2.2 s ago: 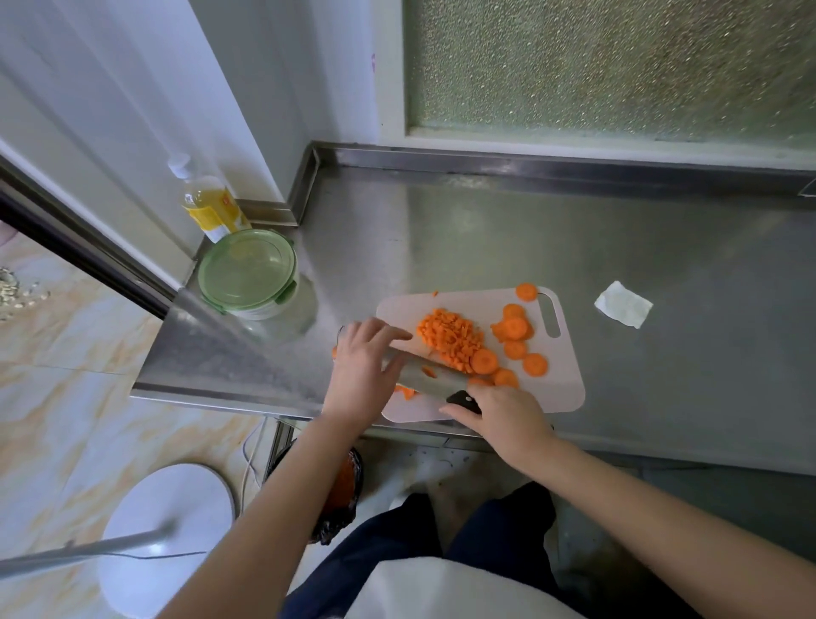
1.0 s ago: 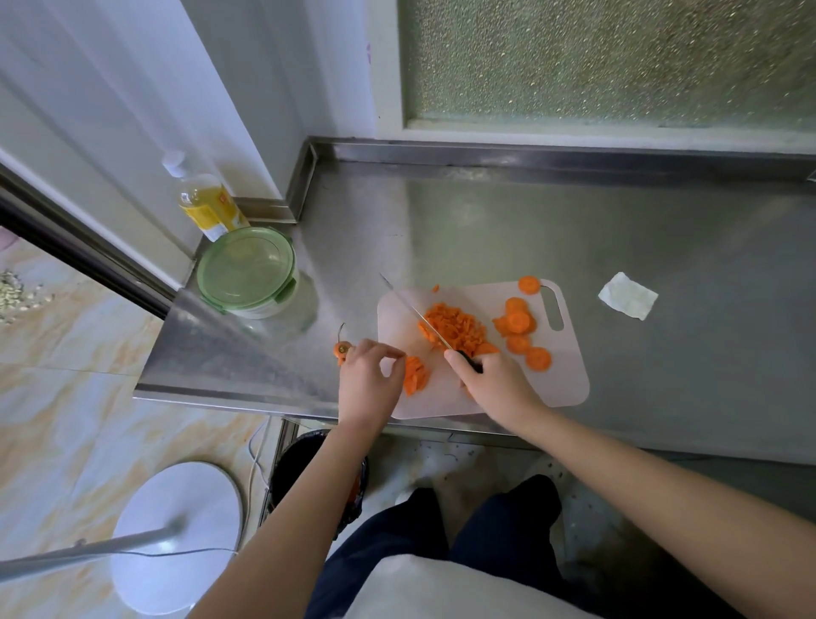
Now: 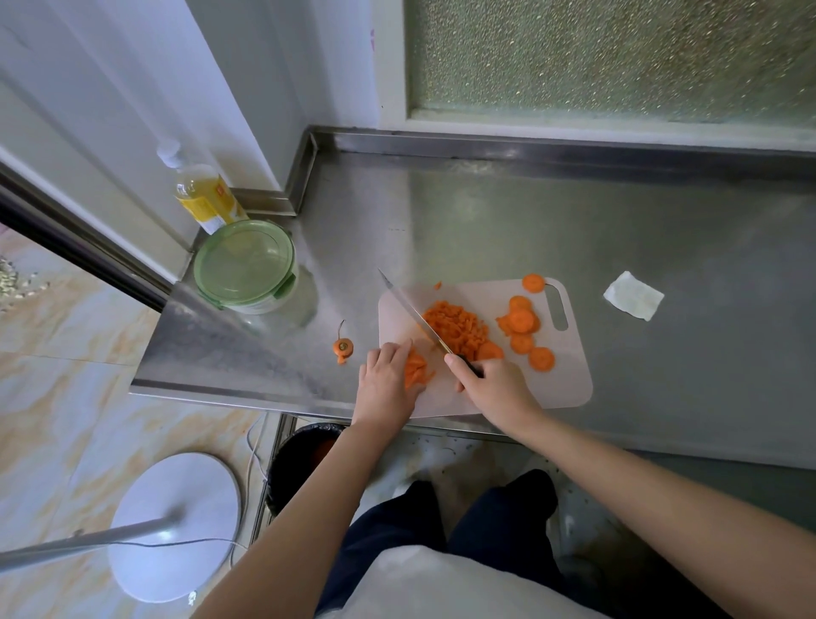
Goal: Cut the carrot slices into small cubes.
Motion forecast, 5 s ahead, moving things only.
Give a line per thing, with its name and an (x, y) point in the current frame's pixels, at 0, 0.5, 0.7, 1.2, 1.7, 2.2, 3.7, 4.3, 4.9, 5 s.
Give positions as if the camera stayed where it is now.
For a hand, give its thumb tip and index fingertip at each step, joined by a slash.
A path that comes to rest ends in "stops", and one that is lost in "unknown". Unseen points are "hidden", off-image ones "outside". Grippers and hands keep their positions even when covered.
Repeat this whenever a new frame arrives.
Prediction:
cleaver with black handle: (433, 334) (431, 344) (425, 345) (425, 344) (426, 355) (429, 350) (426, 344) (440, 341) (437, 347) (436, 347)
left hand: (422, 378)/(407, 333) (411, 385)/(405, 348) (413, 382)/(404, 350) (428, 378)/(412, 348) (408, 363)/(409, 352) (407, 355)/(407, 351) (408, 353)/(412, 353) (403, 354)/(409, 355) (408, 360)/(410, 355) (412, 362)/(410, 355)
right hand: (447, 352)/(458, 393) (446, 363)/(458, 408) (438, 365)/(452, 411) (439, 363)/(452, 409) (447, 368)/(465, 416) (450, 366)/(461, 415) (439, 358)/(452, 392) (459, 352)/(470, 400) (455, 362)/(461, 401) (453, 361)/(460, 402)

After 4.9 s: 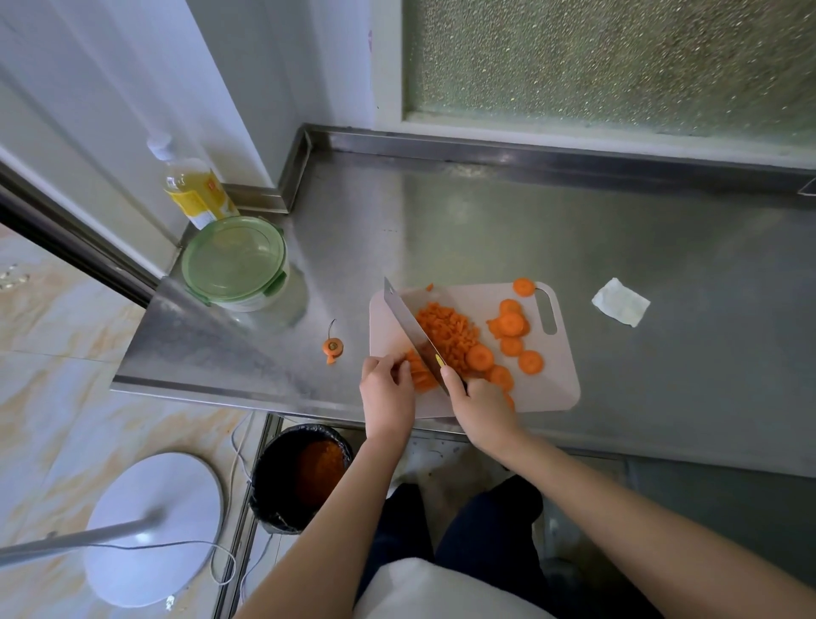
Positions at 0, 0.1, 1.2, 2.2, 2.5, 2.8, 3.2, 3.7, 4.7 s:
right hand: (445, 363)/(450, 403) (444, 362)/(449, 404) (440, 364)/(451, 399) (435, 358)/(446, 398) (444, 349)/(449, 385) (445, 349)/(459, 394) (443, 361)/(457, 411) (434, 365)/(447, 405) (440, 350)/(448, 392)

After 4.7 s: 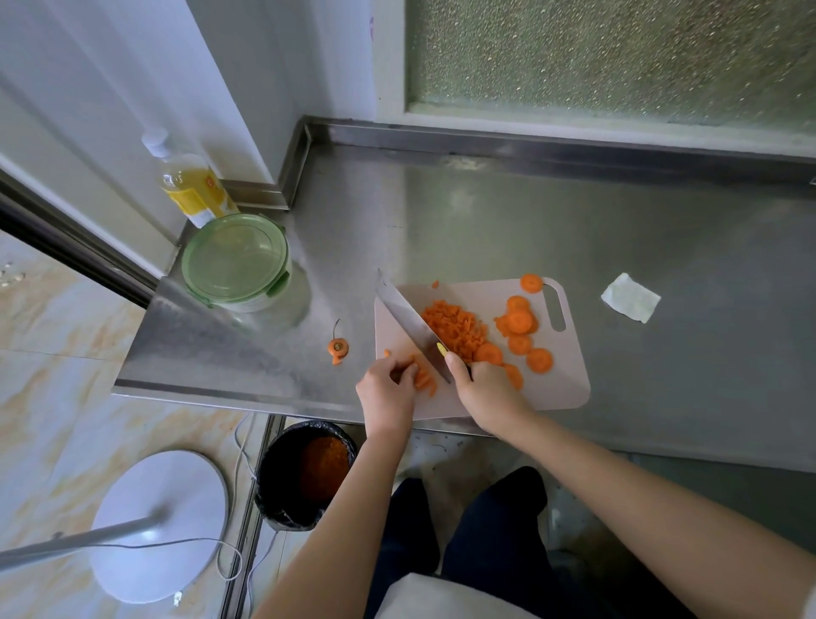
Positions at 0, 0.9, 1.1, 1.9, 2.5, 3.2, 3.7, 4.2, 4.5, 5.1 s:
cleaver with black handle: (427, 340) (428, 357) (427, 356) (421, 343) (422, 354) (411, 358) (422, 329) (510, 285) (556, 280) (574, 283)
bunch of carrot strips: (422, 378) (422, 379) (421, 378) (419, 376) (419, 379) (422, 375) (424, 374) (438, 351) hidden hidden
left hand: (409, 365)/(412, 360) (407, 366)/(410, 365) (406, 367)/(411, 365) (406, 365)/(412, 363) (413, 385)/(416, 376) (414, 381)/(417, 379) (410, 378)/(419, 368) (438, 350)/(441, 336) (497, 342)/(492, 327) (527, 330)/(518, 294)
right hand: (449, 350)/(456, 392) (451, 367)/(462, 414) (447, 363)/(459, 408) (444, 350)/(450, 395) (445, 361)/(466, 407) (431, 371)/(447, 410) (443, 340)/(456, 385) (530, 301)/(531, 347) (575, 297)/(584, 347) (591, 302)/(593, 350)

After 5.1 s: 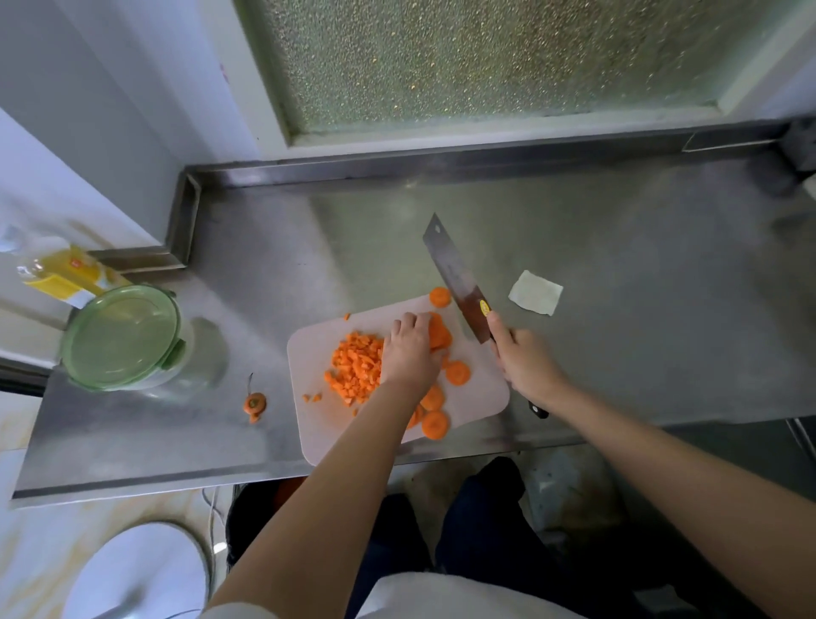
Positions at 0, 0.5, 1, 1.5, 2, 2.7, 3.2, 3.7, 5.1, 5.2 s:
cleaver with black handle: (468, 296) (471, 299) (473, 296) (484, 296) (480, 306) (419, 329) (444, 329) (336, 406) (338, 382) (337, 382)
small stack of round carrot slices: (439, 356) (439, 356) (440, 371) (449, 366) (460, 380) (426, 418) (403, 381) (260, 414) (336, 411) (337, 410)
left hand: (441, 346)/(427, 312) (430, 358)/(413, 336) (435, 371)/(430, 346) (459, 375)/(446, 355) (459, 390)/(453, 363) (439, 429)/(435, 420) (419, 388)/(404, 384) (271, 407)/(259, 406) (332, 404)/(324, 398) (332, 405)/(325, 398)
right hand: (488, 311)/(497, 358) (491, 312)/(503, 360) (492, 310)/(507, 359) (500, 311)/(512, 357) (499, 322)/(512, 370) (442, 348)/(453, 396) (466, 352)/(476, 398) (353, 412)/(376, 448) (356, 400)/(376, 442) (359, 396)/(379, 445)

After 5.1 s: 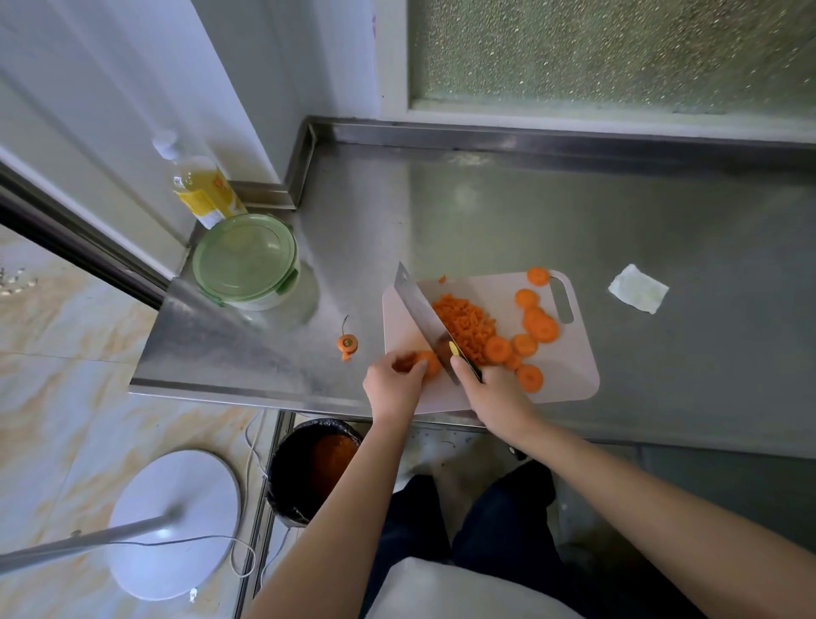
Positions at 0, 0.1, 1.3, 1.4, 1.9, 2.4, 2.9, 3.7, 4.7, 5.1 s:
right hand: (454, 354)/(465, 399) (457, 351)/(471, 401) (447, 353)/(458, 403) (451, 352)/(453, 397) (456, 341)/(471, 393) (456, 355)/(473, 407) (441, 351)/(454, 388) (448, 332)/(467, 385) (443, 358)/(458, 391) (441, 356)/(454, 390)

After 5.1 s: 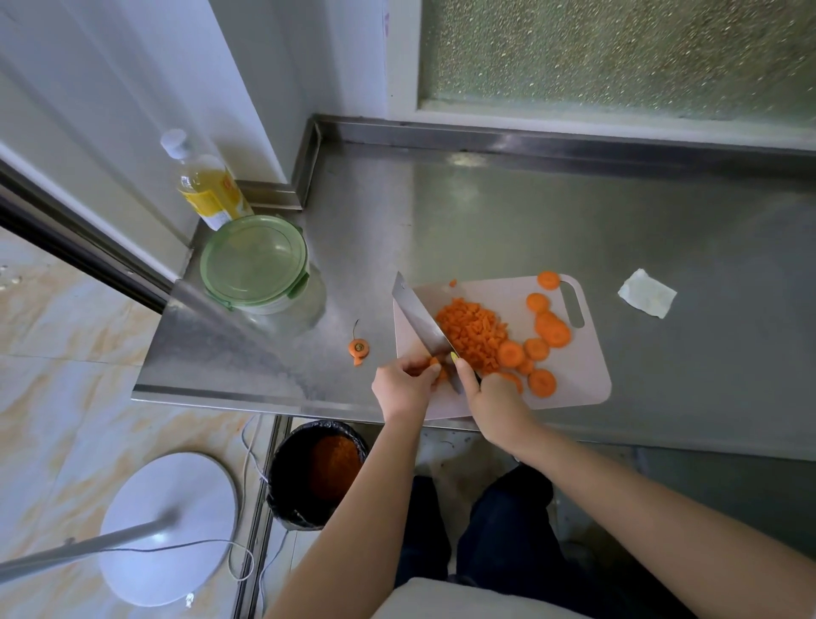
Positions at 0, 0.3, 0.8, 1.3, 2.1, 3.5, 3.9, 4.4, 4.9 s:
cleaver with black handle: (437, 341) (437, 343) (437, 341) (445, 351) (435, 350) (496, 332) (498, 336) (481, 370) (478, 375)
small stack of round carrot slices: (436, 370) (436, 371) (435, 370) (434, 372) (437, 375) (451, 363) (444, 365) hidden hidden
left hand: (436, 361)/(429, 356) (435, 364)/(431, 357) (425, 364)/(425, 362) (426, 367)/(428, 364) (426, 364)/(430, 365) (443, 372)/(434, 343) (446, 379)/(443, 339) (444, 346)/(440, 328) (465, 358)/(465, 328)
right hand: (456, 361)/(470, 396) (458, 358)/(476, 407) (459, 352)/(479, 405) (464, 358)/(490, 412) (450, 368)/(470, 405) (514, 338)/(538, 385) (516, 346)/(534, 391) (483, 402)/(524, 403) (484, 414)/(522, 402)

